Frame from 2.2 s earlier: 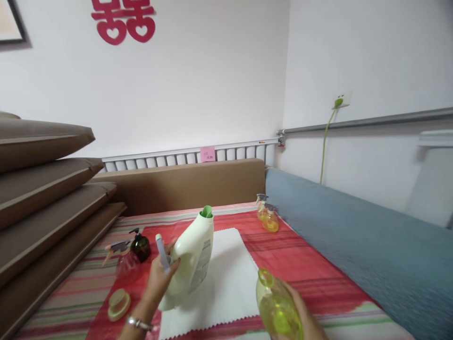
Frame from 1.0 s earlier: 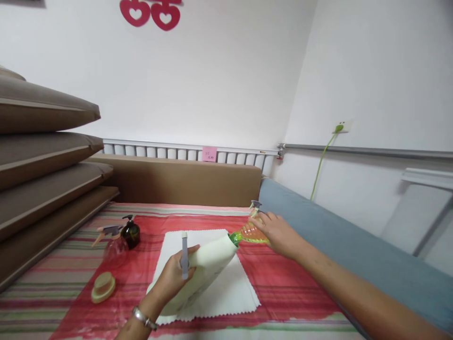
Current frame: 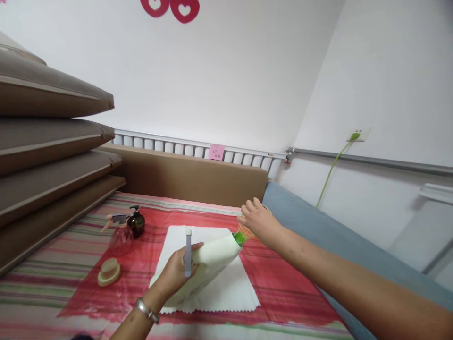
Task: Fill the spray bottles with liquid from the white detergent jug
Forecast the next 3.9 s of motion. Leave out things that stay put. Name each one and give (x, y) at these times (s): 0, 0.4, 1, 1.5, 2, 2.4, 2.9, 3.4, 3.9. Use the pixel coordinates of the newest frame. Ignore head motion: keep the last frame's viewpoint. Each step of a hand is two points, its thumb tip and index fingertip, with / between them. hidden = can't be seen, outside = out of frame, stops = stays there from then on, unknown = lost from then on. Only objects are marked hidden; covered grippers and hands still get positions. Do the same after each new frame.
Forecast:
white detergent jug: (207, 264) (195, 256) (187, 244) (190, 237) stops
yellow spray bottle: (249, 228) (258, 234) (231, 284) (202, 337) (199, 324) (191, 327) outside outside outside
grey trigger spray head: (188, 253) (168, 243) (157, 241) (127, 240) (140, 250) (170, 274) (182, 270) (190, 266) (187, 274)
left hand: (195, 266)/(201, 245) (183, 252)/(183, 234) (176, 240)/(173, 229) (157, 241)/(154, 223) (170, 252)/(168, 232) (193, 293)/(200, 270) (194, 316)/(202, 274) (186, 295)/(194, 274) (192, 294)/(192, 272)
right hand: (253, 224)/(243, 223) (264, 246)/(256, 222) unknown

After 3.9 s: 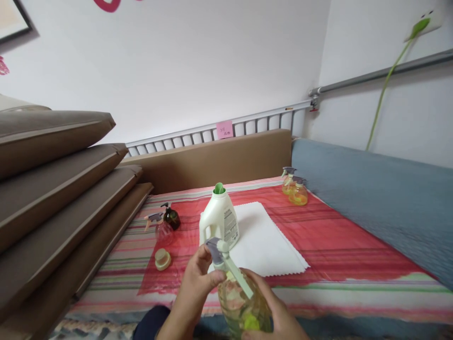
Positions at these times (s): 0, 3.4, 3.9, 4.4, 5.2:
yellow spray bottle: (243, 306) hidden (182, 240) stops
grey trigger spray head: (220, 254) hidden (174, 222) stops
yellow spray bottle: (299, 195) hidden hidden (229, 306) (218, 311)
grey trigger spray head: (299, 180) hidden hidden (172, 285) (170, 270)

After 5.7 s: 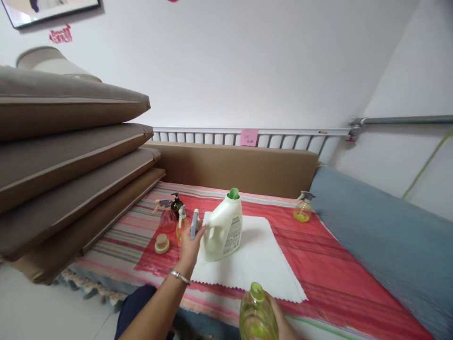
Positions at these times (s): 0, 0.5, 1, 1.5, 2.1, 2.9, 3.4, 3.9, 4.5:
white detergent jug: (224, 229) (227, 231) (236, 236) (239, 235) (241, 234) (239, 233) (235, 235) (223, 230) (230, 229)
yellow spray bottle: (258, 316) (296, 289) (294, 213) (287, 208) (284, 204) (278, 199) (283, 192) (290, 233) (250, 289)
grey trigger spray head: (194, 225) (210, 225) (222, 231) (225, 231) (225, 231) (225, 232) (223, 235) (203, 227) (175, 225)
left hand: (206, 226)/(203, 223) (216, 229)/(214, 219) (226, 234)/(228, 231) (226, 232)/(230, 232) (226, 232)/(230, 232) (225, 233)/(229, 231) (222, 237)/(228, 236) (213, 230)/(210, 218) (192, 225)/(189, 215)
right hand: (254, 333)/(255, 289) (292, 302)/(292, 266) (295, 222)/(292, 199) (298, 214)/(283, 197) (298, 206)/(279, 194) (286, 203)/(270, 194) (254, 205)/(251, 199) (291, 237)/(287, 218) (250, 305)/(251, 268)

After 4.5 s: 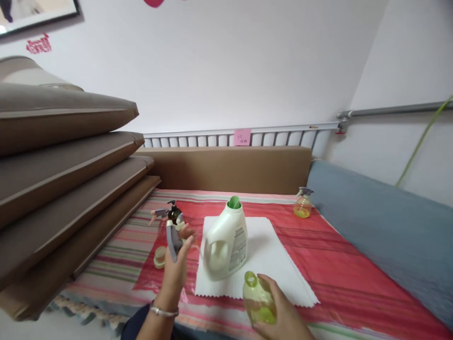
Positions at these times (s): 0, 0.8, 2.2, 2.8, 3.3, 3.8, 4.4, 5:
yellow spray bottle: (259, 300) (239, 303) (238, 329) (230, 339) (224, 321) (221, 314) (223, 323) (222, 316)
grey trigger spray head: (173, 239) (201, 254) (217, 260) (209, 276) (187, 262) (179, 263) (182, 267) (183, 266)
left hand: (192, 237)/(188, 225) (219, 262)/(222, 246) (228, 269)/(235, 283) (227, 281)/(225, 302) (204, 256)/(208, 271) (195, 253)/(202, 269) (201, 260)/(207, 276) (200, 258)/(207, 269)
right hand: (261, 319)/(258, 276) (244, 333)/(237, 273) outside/(234, 295) (239, 325)/(218, 307) (243, 332)/(220, 302) outside/(231, 293) (247, 308)/(213, 318) outside/(233, 295)

